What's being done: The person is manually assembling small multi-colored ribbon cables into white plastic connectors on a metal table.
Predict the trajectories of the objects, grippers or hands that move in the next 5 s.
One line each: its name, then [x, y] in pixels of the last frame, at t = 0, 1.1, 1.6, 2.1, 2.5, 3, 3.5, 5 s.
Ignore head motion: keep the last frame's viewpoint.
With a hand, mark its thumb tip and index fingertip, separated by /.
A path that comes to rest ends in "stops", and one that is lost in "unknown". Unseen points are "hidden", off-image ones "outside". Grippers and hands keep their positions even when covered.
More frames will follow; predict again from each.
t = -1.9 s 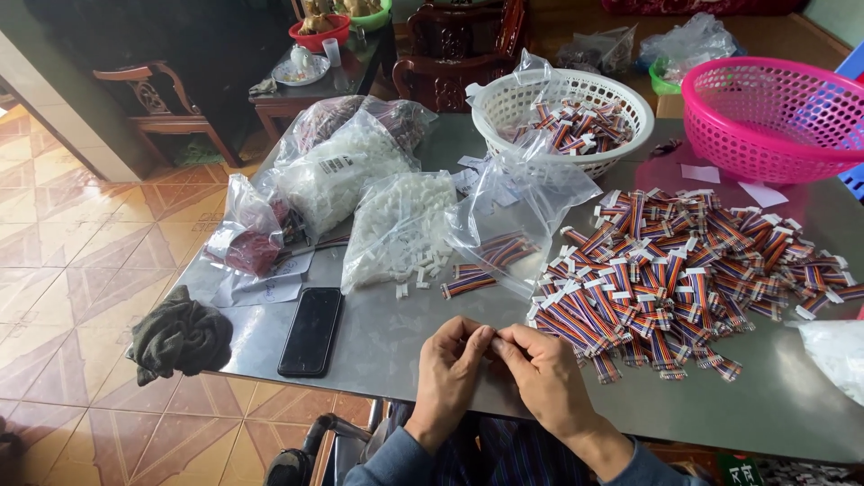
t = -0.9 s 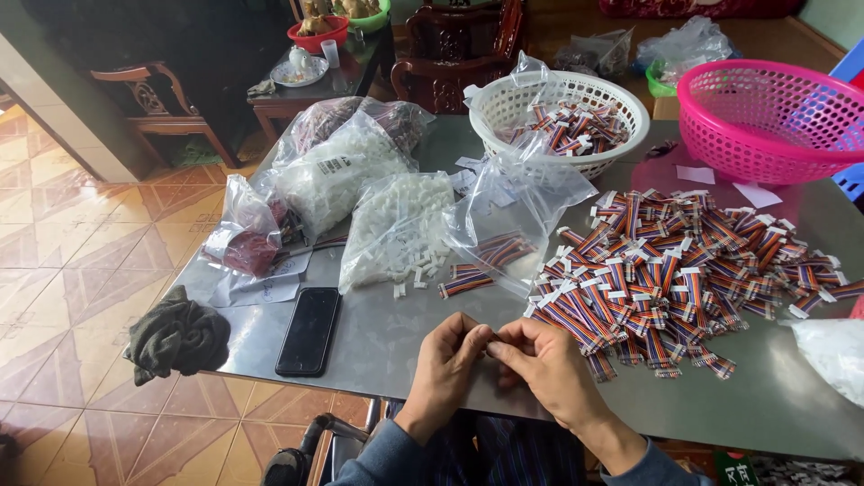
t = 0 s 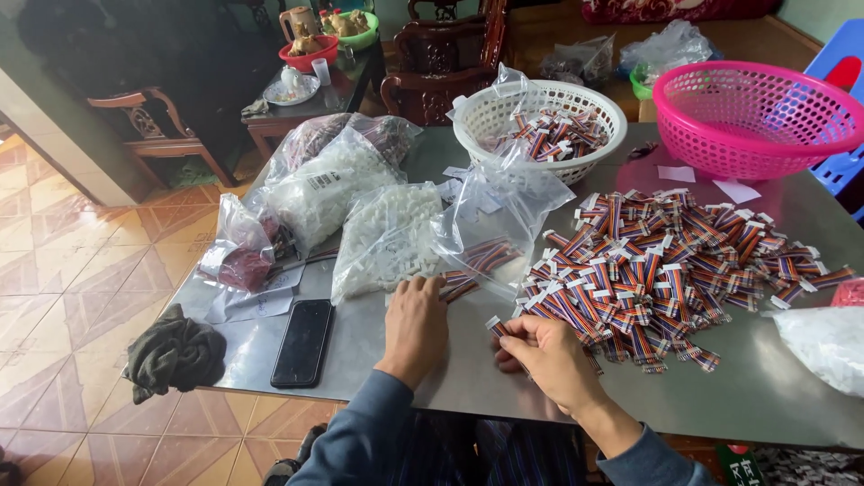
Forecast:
multi-colored ribbon cable: [458, 290] [496, 319] [498, 336] [497, 358] [491, 380] [497, 384] [505, 382] [499, 344]
left hand: [435, 305]/[441, 285] [494, 348]/[478, 317] [494, 366]/[478, 323] [493, 381]/[482, 336] [494, 352]/[482, 357] [493, 350]/[488, 356] [491, 345]/[482, 356] [475, 332]/[480, 327]
right hand: [499, 340]/[492, 339] [485, 346]/[484, 356] [487, 346]/[491, 353] [492, 344]/[493, 344] [479, 358]/[492, 379] [482, 361]/[495, 375] [483, 363]/[499, 380] [496, 349]/[488, 351]

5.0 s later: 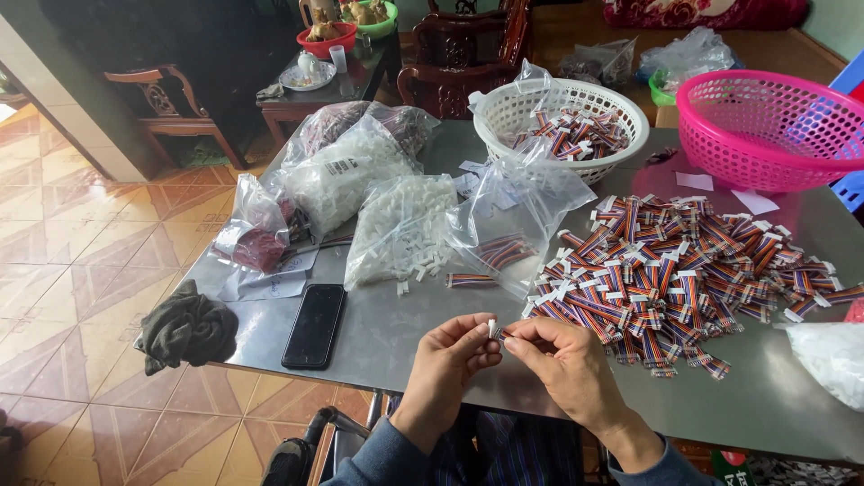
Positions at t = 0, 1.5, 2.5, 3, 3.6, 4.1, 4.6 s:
small white plastic connector: [493, 328] [499, 345] [495, 335] [494, 334] [494, 336] [496, 337] [490, 331]
left hand: [489, 326]/[493, 321] [495, 345]/[503, 336] [490, 334]/[499, 328] [489, 334]/[498, 328] [490, 335]/[497, 331] [490, 333]/[498, 332] [482, 332]/[493, 328]

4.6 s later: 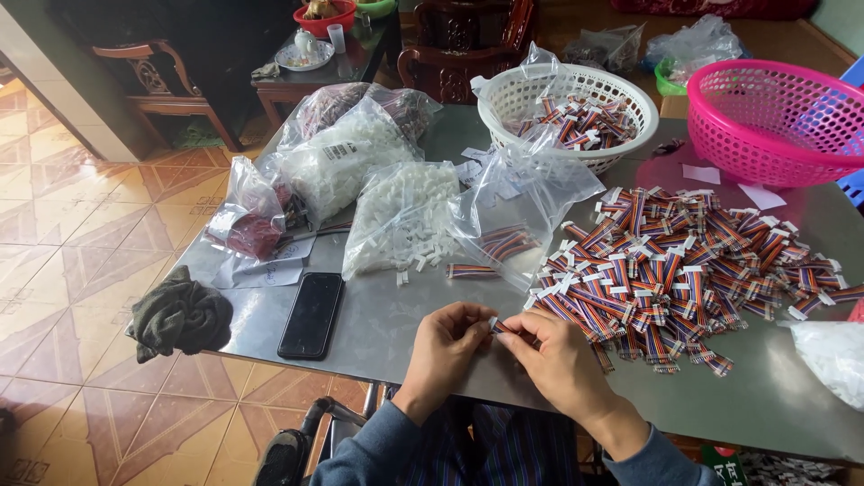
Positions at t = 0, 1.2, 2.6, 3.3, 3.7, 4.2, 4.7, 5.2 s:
multi-colored ribbon cable: [510, 331] [501, 328] [533, 315] hidden hidden hidden hidden hidden
multi-colored ribbon cable: [473, 271] [473, 271] [471, 284] [529, 316] [516, 313] [519, 317] [515, 342] [505, 370]
small white plastic connector: [493, 323] [490, 322] [517, 306] hidden hidden hidden hidden hidden
left hand: [484, 324]/[495, 319] [487, 311]/[483, 334] [456, 294]/[463, 299] [516, 348]/[501, 337] [506, 332]/[507, 342] [507, 337]/[505, 354] [508, 362]/[506, 374] [506, 329]/[497, 335]
right hand: [499, 338]/[500, 335] [493, 329]/[491, 343] [531, 319]/[522, 319] [509, 324]/[526, 345] [502, 331]/[499, 337] [502, 335]/[506, 339] [512, 325]/[511, 325] [494, 341]/[490, 346]

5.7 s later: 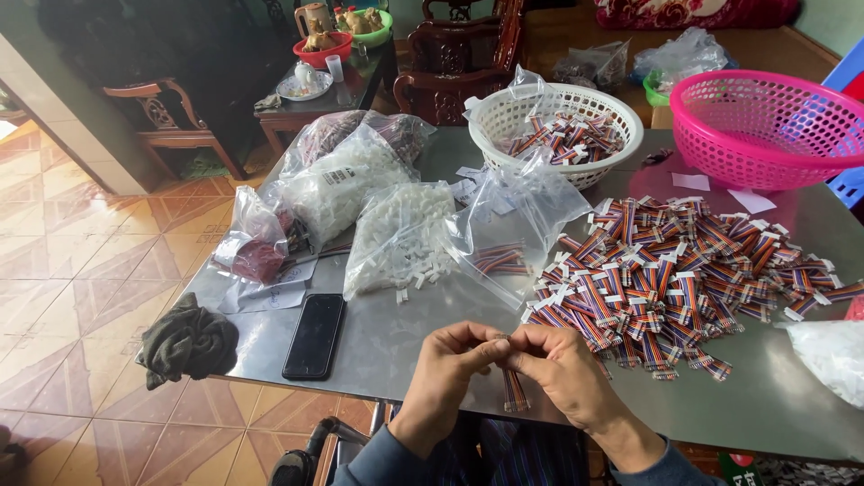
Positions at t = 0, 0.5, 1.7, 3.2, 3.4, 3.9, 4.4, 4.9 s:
multi-colored ribbon cable: [513, 382] [516, 388] [504, 345] [519, 333] [518, 341] [519, 346] stops
left hand: [508, 344]/[502, 345] [511, 347]/[504, 350] [493, 344]/[486, 334] [485, 331]/[488, 328] [484, 328]/[498, 318] [489, 331]/[499, 325] [495, 336]/[505, 329] [494, 345]/[504, 335]
right hand: [495, 353]/[496, 367] [496, 355]/[503, 372] [497, 346]/[498, 359] [512, 339]/[509, 351] [511, 344]/[507, 353] [509, 347]/[507, 356] [511, 346]/[511, 364] [510, 351]/[513, 366]

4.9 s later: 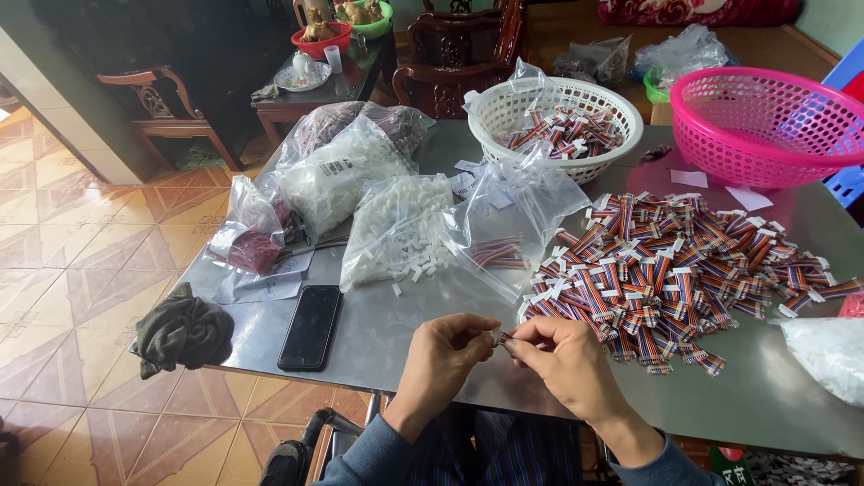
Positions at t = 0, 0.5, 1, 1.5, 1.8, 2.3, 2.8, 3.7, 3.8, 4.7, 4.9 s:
multi-colored ribbon cable: [513, 342] [511, 339] [509, 338] [499, 340] [497, 350] [493, 345] [562, 299] hidden hidden hidden hidden
small white plastic connector: [494, 337] [494, 334] [494, 333] [493, 329] [494, 331] [489, 336] [545, 292] hidden hidden hidden hidden
clear zip bag: [510, 219] [510, 219] [510, 219] [510, 219] [510, 219] [510, 219] [510, 219] [506, 203] [509, 206] [468, 232] [489, 211]
small bunch of ribbon cables: [497, 254] [497, 254] [497, 254] [497, 254] [497, 254] [497, 254] [497, 254] [507, 227] [508, 228] [485, 303] [485, 303]
left hand: [492, 339]/[502, 329] [489, 333]/[500, 327] [490, 332]/[500, 324] [490, 325]/[492, 336] [493, 329]/[494, 343] [488, 324]/[484, 344] [475, 300]/[477, 287] [461, 208]/[454, 188] [461, 204]/[456, 186] [422, 231]/[415, 225] [448, 186]/[439, 193]
right hand: [508, 344]/[510, 359] [502, 340]/[512, 357] [502, 339]/[501, 351] [496, 337]/[490, 352] [495, 340]/[492, 352] [490, 344]/[488, 351] [557, 297]/[566, 303] [531, 303]/[541, 305] [532, 304]/[542, 307] [544, 284]/[542, 282] [545, 280]/[559, 253]

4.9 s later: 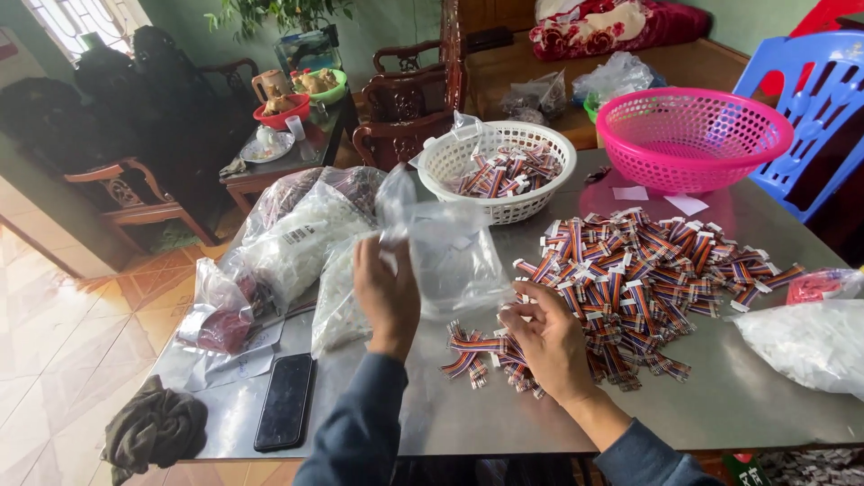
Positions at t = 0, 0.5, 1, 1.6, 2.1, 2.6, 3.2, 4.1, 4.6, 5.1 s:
clear zip bag: [445, 257] [480, 253] stops
multi-colored ribbon cable: [478, 344] [491, 341] [470, 346] [463, 362] [467, 387] [475, 394] [467, 392] [469, 393] [461, 377] [473, 398]
left hand: [399, 243]/[392, 249] [489, 367]/[482, 374] [479, 367]/[486, 355] [472, 389]/[476, 401] [468, 411]/[468, 422] [481, 416]/[478, 429] [471, 411]/[470, 424] [473, 416]/[473, 427] [468, 403]/[472, 409] [481, 418]/[478, 427]
right hand: [504, 317]/[514, 288] [481, 349]/[494, 334] [486, 357]/[487, 358] [462, 387]/[455, 386] [460, 393]/[462, 393] [471, 381]/[476, 382] [468, 378]/[469, 385] [477, 373]/[475, 370] [458, 400]/[458, 403] [468, 386]/[470, 392]

